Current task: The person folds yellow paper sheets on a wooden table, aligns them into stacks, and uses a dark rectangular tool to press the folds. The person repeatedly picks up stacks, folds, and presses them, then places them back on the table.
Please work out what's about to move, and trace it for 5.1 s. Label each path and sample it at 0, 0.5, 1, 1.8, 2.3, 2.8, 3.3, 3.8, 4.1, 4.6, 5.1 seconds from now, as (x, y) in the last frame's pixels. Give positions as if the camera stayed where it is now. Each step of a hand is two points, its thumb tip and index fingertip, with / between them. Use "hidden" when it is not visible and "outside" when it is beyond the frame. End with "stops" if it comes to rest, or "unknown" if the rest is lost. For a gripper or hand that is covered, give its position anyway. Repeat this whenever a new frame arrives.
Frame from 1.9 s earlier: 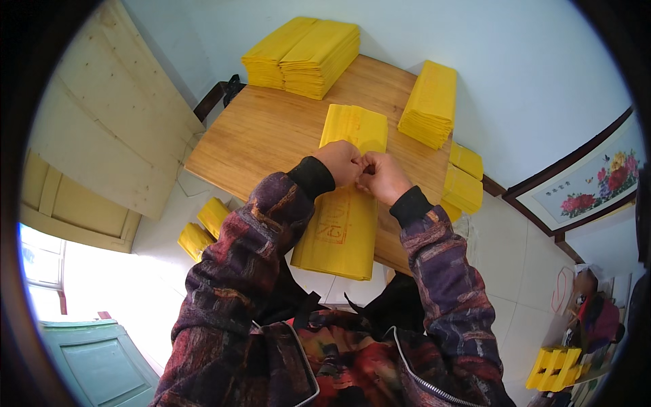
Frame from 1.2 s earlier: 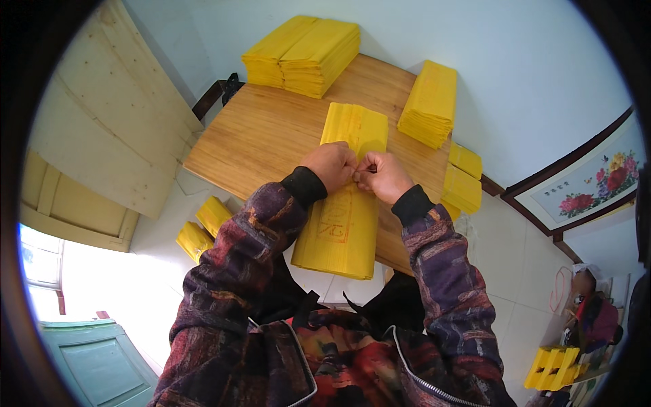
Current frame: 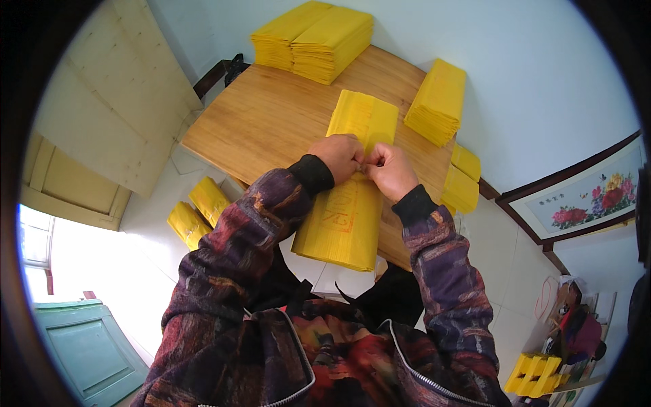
left hand: (357, 164)/(353, 161) (359, 164)/(355, 162) (358, 163)/(355, 160) (359, 161)/(360, 160) (361, 161)/(366, 159) (360, 165)/(365, 161) (357, 165)/(369, 159) (357, 166)/(368, 159) (353, 161)/(361, 157) (302, 148)/(297, 138) (327, 148)/(335, 154)
right hand: (364, 167)/(371, 167) (368, 164)/(373, 164) (370, 164)/(371, 160) (370, 168)/(369, 163) (368, 170)/(367, 163) (370, 170)/(368, 163) (367, 166)/(369, 162) (372, 170)/(368, 165) (372, 171)/(367, 163) (395, 192)/(395, 192) (384, 175)/(366, 176)

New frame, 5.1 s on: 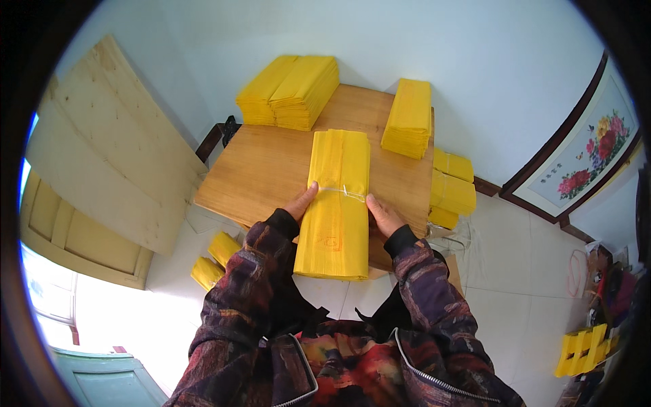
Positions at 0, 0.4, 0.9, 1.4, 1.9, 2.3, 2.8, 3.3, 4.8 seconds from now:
tied yellow paper bundle with red stamp: (338, 198) (343, 185) (344, 181) (343, 178) (343, 174) (344, 201) (347, 201) (343, 203) (329, 205)
left hand: (315, 185)/(325, 189) (326, 181)/(321, 156) (332, 213)/(317, 158) (330, 202)/(314, 147) (319, 168)/(317, 149) (313, 187)/(322, 196) (332, 221)/(324, 194) (348, 239)/(334, 208) (360, 288)/(359, 251)
right hand: (369, 197)/(357, 202) (367, 186)/(371, 163) (354, 210)/(388, 148) (355, 208)/(393, 146) (367, 159)/(369, 140) (371, 182)/(357, 189) (351, 221)/(356, 192) (372, 206)/(370, 183) (336, 145)/(335, 134)

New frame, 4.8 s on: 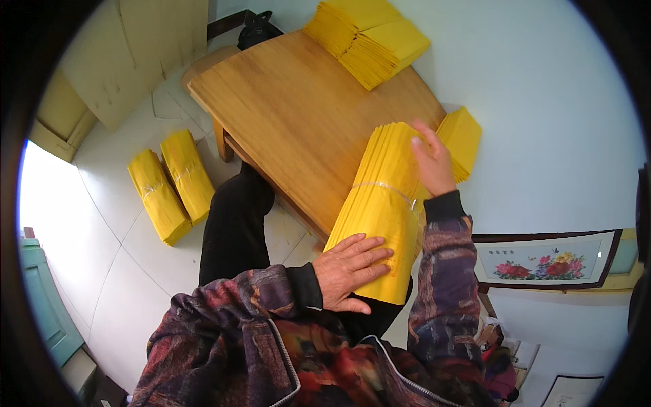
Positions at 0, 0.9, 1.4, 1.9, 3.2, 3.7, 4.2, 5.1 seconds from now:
tied yellow paper bundle with red stamp: (382, 203) (405, 209) (393, 208) (404, 213) (398, 211) (380, 195) (388, 203) (107, 186)
left hand: (371, 303)/(387, 267) (410, 178)/(422, 161) (395, 172)/(406, 147) (399, 184)/(412, 164) (388, 116)/(378, 101) (361, 161)/(368, 167) (385, 168)/(371, 163) (88, 201)/(116, 168)
right hand: (411, 139)/(412, 125) (345, 263)/(372, 223) (330, 275)/(348, 236) (351, 280)/(380, 238) (399, 273)/(417, 243) (417, 209)/(396, 199) (428, 207)/(402, 200) (117, 223)/(134, 131)

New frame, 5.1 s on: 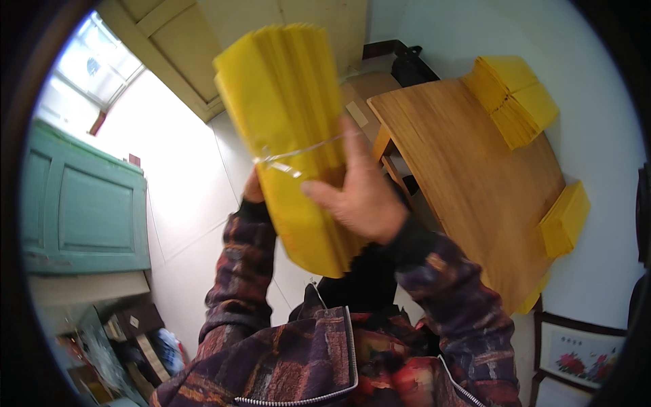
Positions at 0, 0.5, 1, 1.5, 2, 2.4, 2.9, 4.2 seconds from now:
tied yellow paper bundle with red stamp: (295, 153) (301, 190) (314, 156) (312, 158) (307, 172) (304, 159) (308, 157) (326, 148)
left hand: (256, 157)/(287, 143) (281, 194)/(292, 176) (297, 162)/(304, 148) (274, 157)/(270, 145) (253, 190)/(267, 188) (244, 161)/(261, 163) (259, 144)/(252, 146) (362, 135)/(357, 112)
right hand: (309, 186)/(345, 120) (314, 188)/(314, 184) (299, 174)/(300, 178) (310, 183)/(313, 179) (343, 166)/(345, 156) (345, 149)/(349, 153) (345, 159)/(355, 150) (448, 216)/(448, 204)

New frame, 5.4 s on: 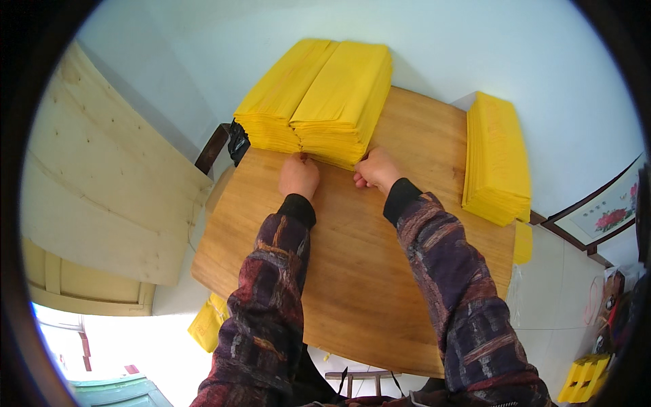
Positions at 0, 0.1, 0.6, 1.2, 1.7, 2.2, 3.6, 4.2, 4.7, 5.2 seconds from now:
stack of folded yellow paper: (343, 102) (343, 102) (344, 100) (378, 170) (414, 270) (424, 271) (416, 277) (430, 295) (450, 314) (445, 311)
left hand: (307, 159)/(305, 157) (312, 160)/(309, 159) (312, 165)/(310, 161) (298, 193)/(307, 188) (353, 241)/(373, 234) (379, 226)/(382, 213) (397, 270)/(375, 230) (392, 275)/(382, 239) (395, 269)/(372, 241) (394, 254)/(398, 237)
right hand: (359, 164)/(356, 169) (359, 167)/(355, 172) (355, 170)/(354, 173) (402, 253)/(399, 262) (442, 315)/(439, 311) (445, 253)/(426, 231) (394, 231)/(413, 195) (421, 293)/(446, 243) (467, 308)/(483, 254) (456, 277)/(463, 245)

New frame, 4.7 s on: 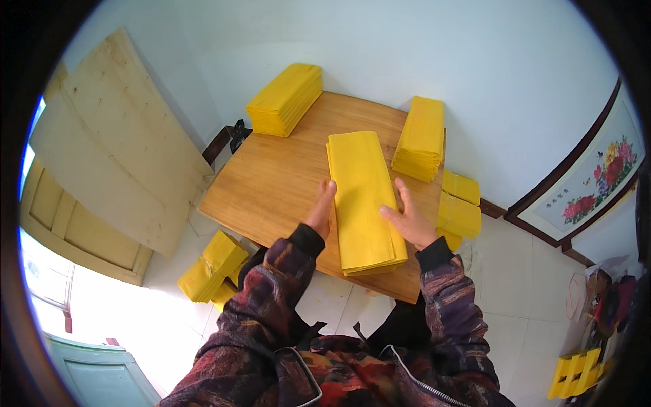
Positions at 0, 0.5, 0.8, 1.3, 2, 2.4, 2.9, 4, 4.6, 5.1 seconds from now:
stack of folded yellow paper: (364, 201) (360, 200) (359, 198) (369, 201) (375, 199) (370, 201) (365, 204) (377, 214) (388, 211) (387, 210)
left hand: (333, 184)/(325, 181) (333, 176)/(339, 173) (333, 177)/(332, 170) (363, 183)/(348, 170) (369, 187)/(348, 178) (369, 190)/(346, 179) (350, 261)/(346, 241) (363, 240)/(379, 222) (382, 276)/(376, 227) (383, 270)/(381, 228)
right hand: (382, 207)/(398, 182) (372, 188)/(381, 175) (374, 185)/(381, 179) (390, 186)/(384, 180) (402, 175)/(404, 161) (376, 191)/(380, 169) (378, 190)/(380, 168) (450, 329)/(447, 330) (409, 329)/(411, 334) (421, 325)/(420, 333)

